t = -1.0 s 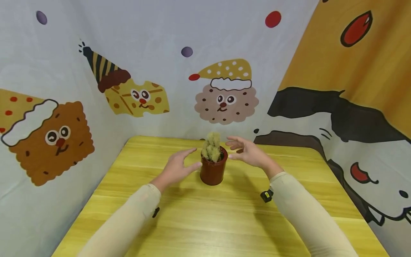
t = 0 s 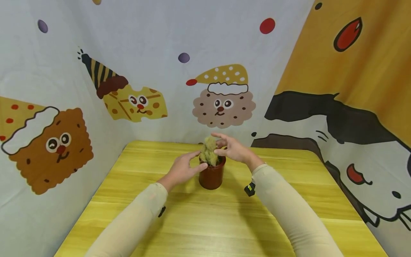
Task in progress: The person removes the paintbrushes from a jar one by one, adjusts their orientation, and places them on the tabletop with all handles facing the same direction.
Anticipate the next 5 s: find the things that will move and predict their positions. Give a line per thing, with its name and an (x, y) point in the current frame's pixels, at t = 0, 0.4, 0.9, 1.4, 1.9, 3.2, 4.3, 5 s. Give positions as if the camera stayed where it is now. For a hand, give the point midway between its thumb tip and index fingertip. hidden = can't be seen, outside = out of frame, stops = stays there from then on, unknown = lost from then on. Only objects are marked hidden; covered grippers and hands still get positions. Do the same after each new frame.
yellow-handled paintbrush: (212, 145) (212, 145) (211, 145) (214, 147) (218, 149) (246, 157) (237, 181) (237, 181)
right hand: (213, 142) (213, 143) (212, 143) (216, 140) (219, 136) (252, 140) (241, 166) (241, 167)

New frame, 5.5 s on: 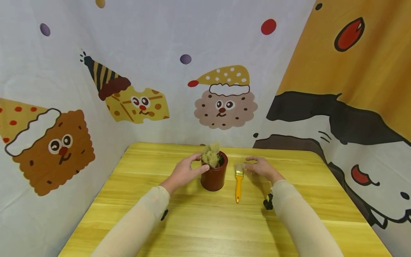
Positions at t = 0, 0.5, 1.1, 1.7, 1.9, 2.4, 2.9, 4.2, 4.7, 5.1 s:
right hand: (246, 162) (241, 149) (232, 143) (219, 141) (217, 143) (216, 147) (216, 148) (219, 143) (221, 142) (222, 141)

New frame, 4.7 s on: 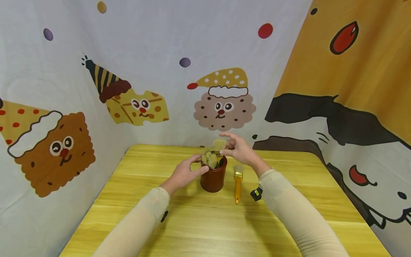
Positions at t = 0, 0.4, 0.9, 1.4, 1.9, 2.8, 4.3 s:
yellow-handled paintbrush: (218, 152) (219, 152) (222, 153) (224, 151) (229, 147) (250, 142) (247, 184)
right hand: (220, 143) (221, 142) (226, 141) (231, 138) (239, 134) (266, 130) (252, 166)

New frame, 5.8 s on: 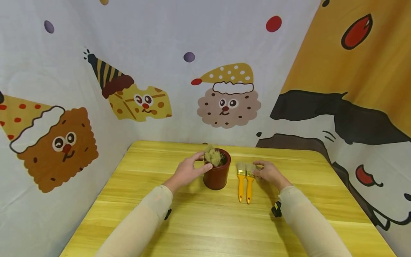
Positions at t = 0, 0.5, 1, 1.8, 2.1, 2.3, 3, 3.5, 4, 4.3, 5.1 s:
right hand: (254, 168) (254, 168) (258, 152) (238, 143) (234, 146) (230, 149) (221, 153) (220, 155) (219, 157) (217, 157) (218, 148)

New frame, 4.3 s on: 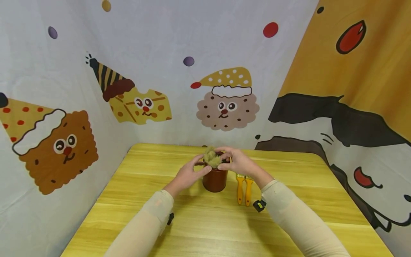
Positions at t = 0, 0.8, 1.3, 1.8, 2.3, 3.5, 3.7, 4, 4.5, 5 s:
yellow-handled paintbrush: (216, 162) (216, 160) (221, 151) (229, 145) (236, 160) (254, 189) stops
right hand: (216, 159) (217, 150) (227, 135) (244, 125) (259, 136) (262, 169) stops

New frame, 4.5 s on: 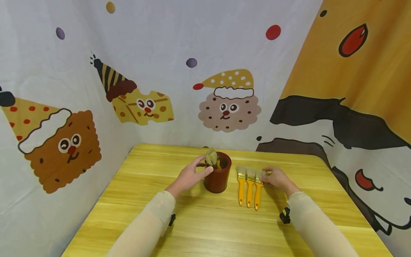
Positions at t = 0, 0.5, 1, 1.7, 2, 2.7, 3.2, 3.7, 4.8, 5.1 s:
yellow-handled paintbrush: hidden hidden hidden hidden hidden (213, 159) (214, 161) (216, 161) (245, 140) (268, 153)
right hand: (263, 175) (263, 174) (266, 166) (236, 147) (222, 151) (214, 156) (217, 155) (213, 159) (253, 124) (274, 137)

